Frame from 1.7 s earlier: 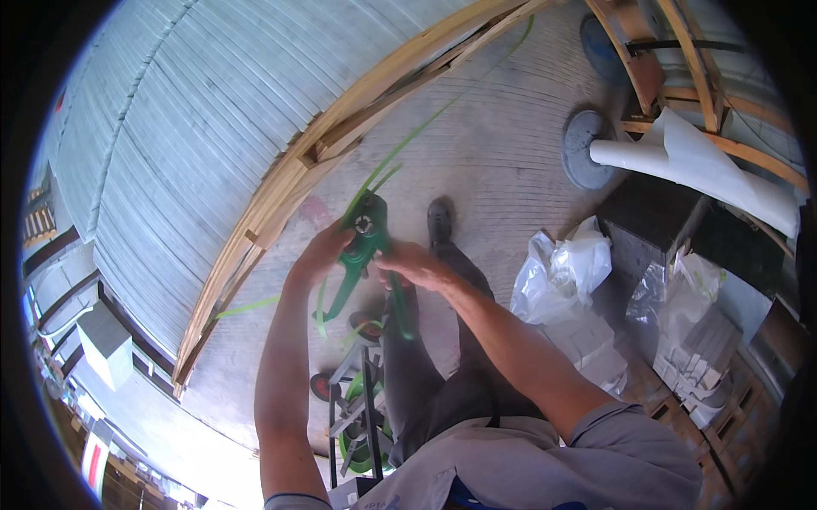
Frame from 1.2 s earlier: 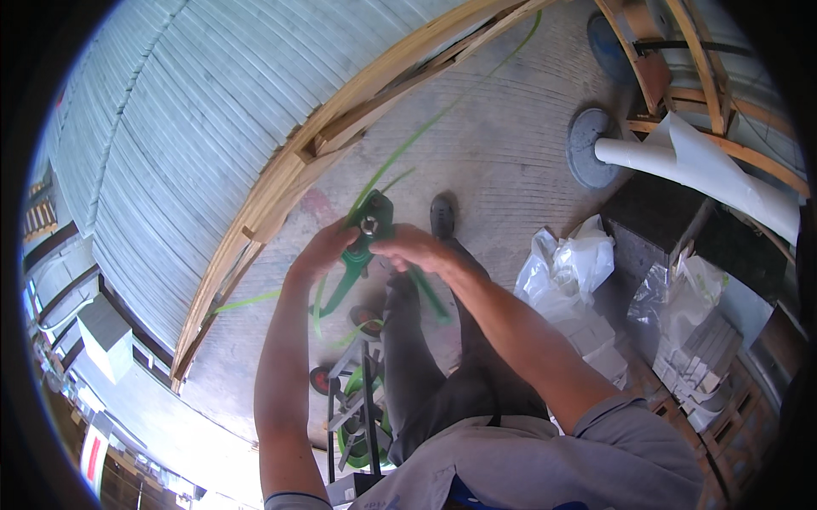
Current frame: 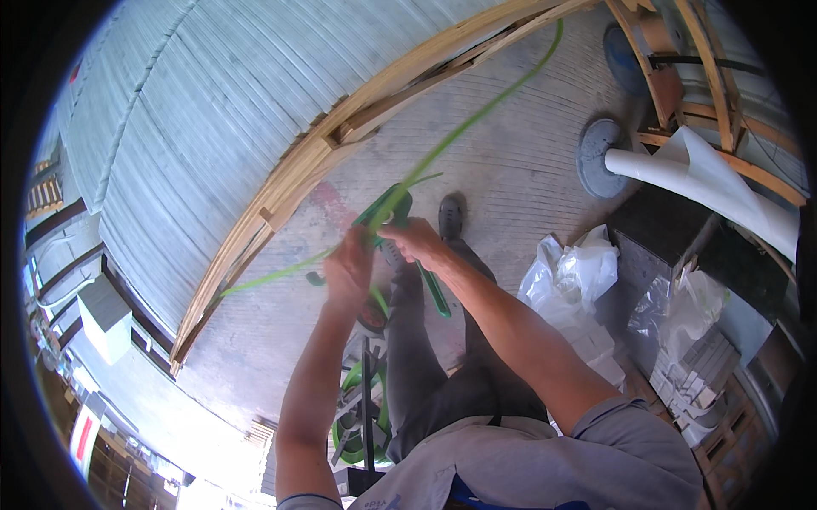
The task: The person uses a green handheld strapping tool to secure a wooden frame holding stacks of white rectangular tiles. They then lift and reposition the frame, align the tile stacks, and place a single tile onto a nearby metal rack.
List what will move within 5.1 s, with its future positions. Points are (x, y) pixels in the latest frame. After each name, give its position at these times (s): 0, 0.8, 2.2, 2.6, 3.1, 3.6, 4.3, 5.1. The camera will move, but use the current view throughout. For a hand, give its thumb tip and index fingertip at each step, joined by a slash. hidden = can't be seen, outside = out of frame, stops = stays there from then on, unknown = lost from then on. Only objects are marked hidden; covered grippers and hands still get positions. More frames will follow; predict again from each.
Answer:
green strapping tensioner tool: (384, 219) (380, 217) (365, 169) (363, 166) (353, 168) (356, 166) (361, 166) (301, 227)
green plastic strap: (398, 194) (408, 173) (338, 211) (409, 120) (411, 114) (287, 224) (416, 124) (445, 150)
left hand: (369, 240)/(362, 232) (353, 235)/(356, 236) (344, 220)/(340, 223) (334, 216)/(319, 211) (342, 206)/(325, 205) (344, 203)/(331, 204) (344, 210)/(324, 189) (377, 307)/(373, 300)
right hand: (381, 234)/(390, 239) (377, 229)/(383, 225) (365, 178)/(386, 183) (360, 178)/(379, 185) (357, 177)/(364, 188) (361, 178)/(374, 186) (365, 190)/(370, 165) (440, 257)/(445, 265)

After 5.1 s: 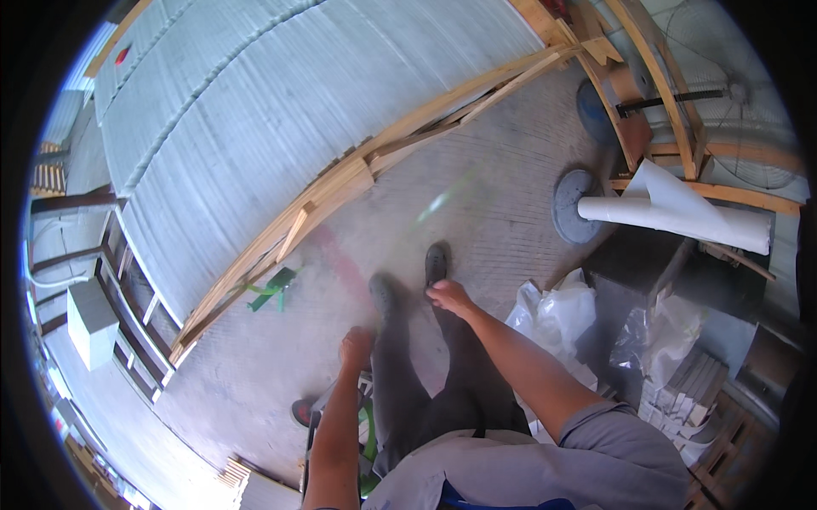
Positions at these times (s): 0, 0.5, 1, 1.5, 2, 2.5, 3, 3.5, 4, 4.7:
left hand: (368, 336)/(364, 331) (363, 358)/(360, 357) (343, 357)/(344, 358) (328, 345)/(330, 349) (391, 340)/(391, 338) (404, 352)/(400, 352) (389, 344)/(380, 337) (419, 341)/(423, 341) (507, 335)/(513, 334) (437, 348)/(435, 349)
right hand: (427, 291)/(432, 298) (473, 316)/(473, 317) (484, 309)/(481, 307) (511, 326)/(509, 331) (569, 276)/(566, 279) (550, 218)/(546, 220) (540, 240)/(539, 242) (504, 131)/(500, 130) (473, 63)/(473, 62) (482, 77)/(494, 80)

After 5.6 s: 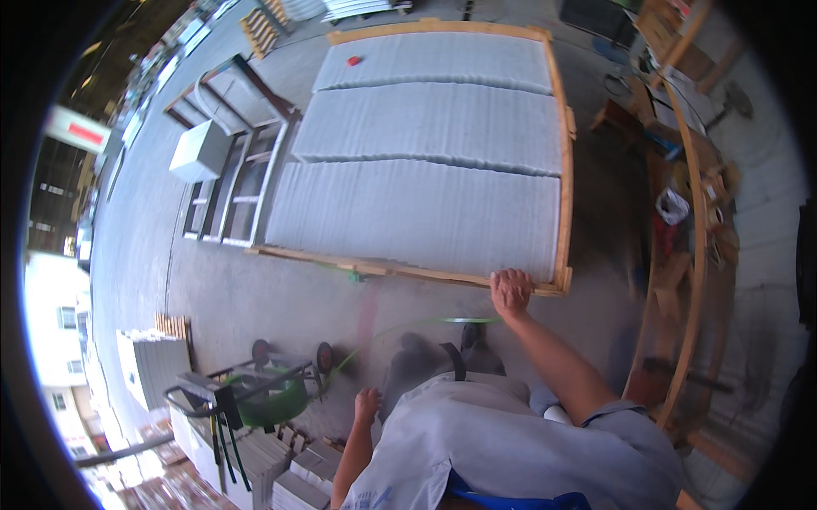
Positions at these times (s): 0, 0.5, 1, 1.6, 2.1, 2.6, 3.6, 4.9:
left hand: (375, 389)/(379, 391) (378, 329)/(378, 329) (407, 305)/(408, 302) (510, 319)/(506, 313) (475, 329)/(472, 329) (482, 272)/(458, 271) (467, 285)/(464, 295) (468, 284)/(465, 294)
right hand: (494, 276)/(501, 282) (500, 276)/(506, 281) (521, 286)/(527, 282) (592, 294)/(591, 288) (592, 239)/(592, 227) (562, 187)/(558, 180) (560, 197)/(558, 186) (550, 198)/(542, 185)

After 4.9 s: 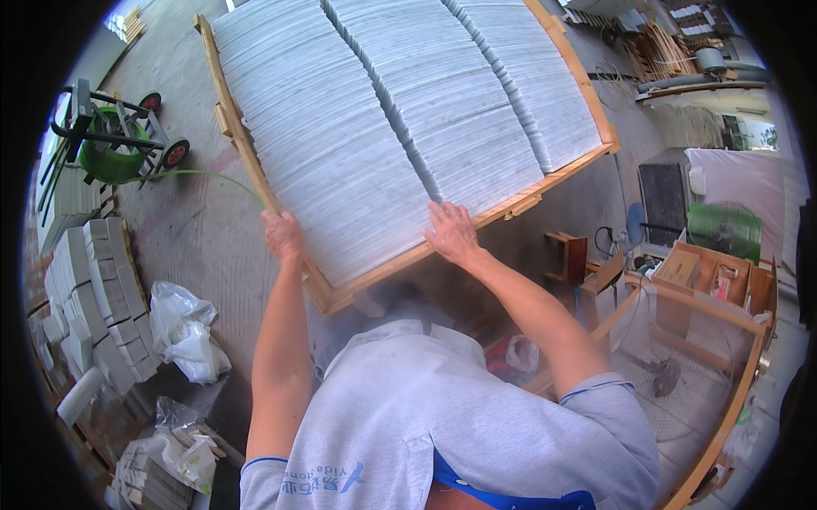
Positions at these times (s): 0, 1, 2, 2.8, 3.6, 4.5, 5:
right hand: (424, 231)/(434, 214) (415, 215)/(419, 199) (407, 198)/(409, 185) (398, 190)/(399, 176) (388, 183)/(392, 165) (385, 170)/(388, 158) (381, 164)/(380, 147)

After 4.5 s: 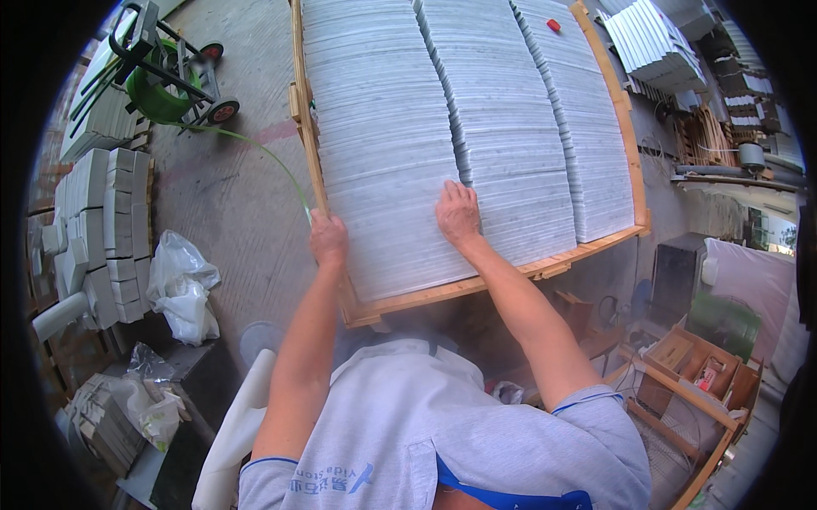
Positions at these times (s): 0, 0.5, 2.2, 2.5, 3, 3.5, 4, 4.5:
left hand: (331, 215)/(322, 216) (333, 216)/(322, 217) (334, 219)/(326, 220) (338, 220)/(329, 220) (346, 221)/(332, 220) (299, 81)/(294, 102) stops
right hand: (438, 202)/(444, 191) (435, 194)/(439, 178) (437, 172)/(436, 162) (433, 167)/(431, 154) (436, 169)/(433, 150) (428, 163)/(430, 149) (422, 153)/(419, 135) (420, 145)/(418, 132)

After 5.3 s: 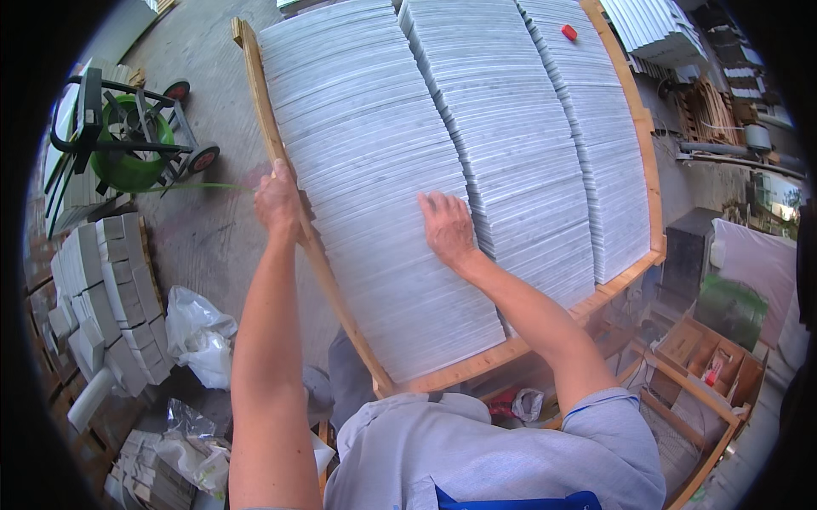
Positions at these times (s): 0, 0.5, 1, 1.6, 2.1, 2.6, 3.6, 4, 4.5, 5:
right hand: (432, 215)/(424, 195) (426, 208)/(423, 193) (422, 195)/(415, 179) (419, 187)/(413, 173) (417, 181)/(409, 164) (416, 176)/(406, 159) (409, 167)/(401, 151) (404, 157)/(398, 140) (401, 153)/(395, 140) (395, 136)/(389, 124)

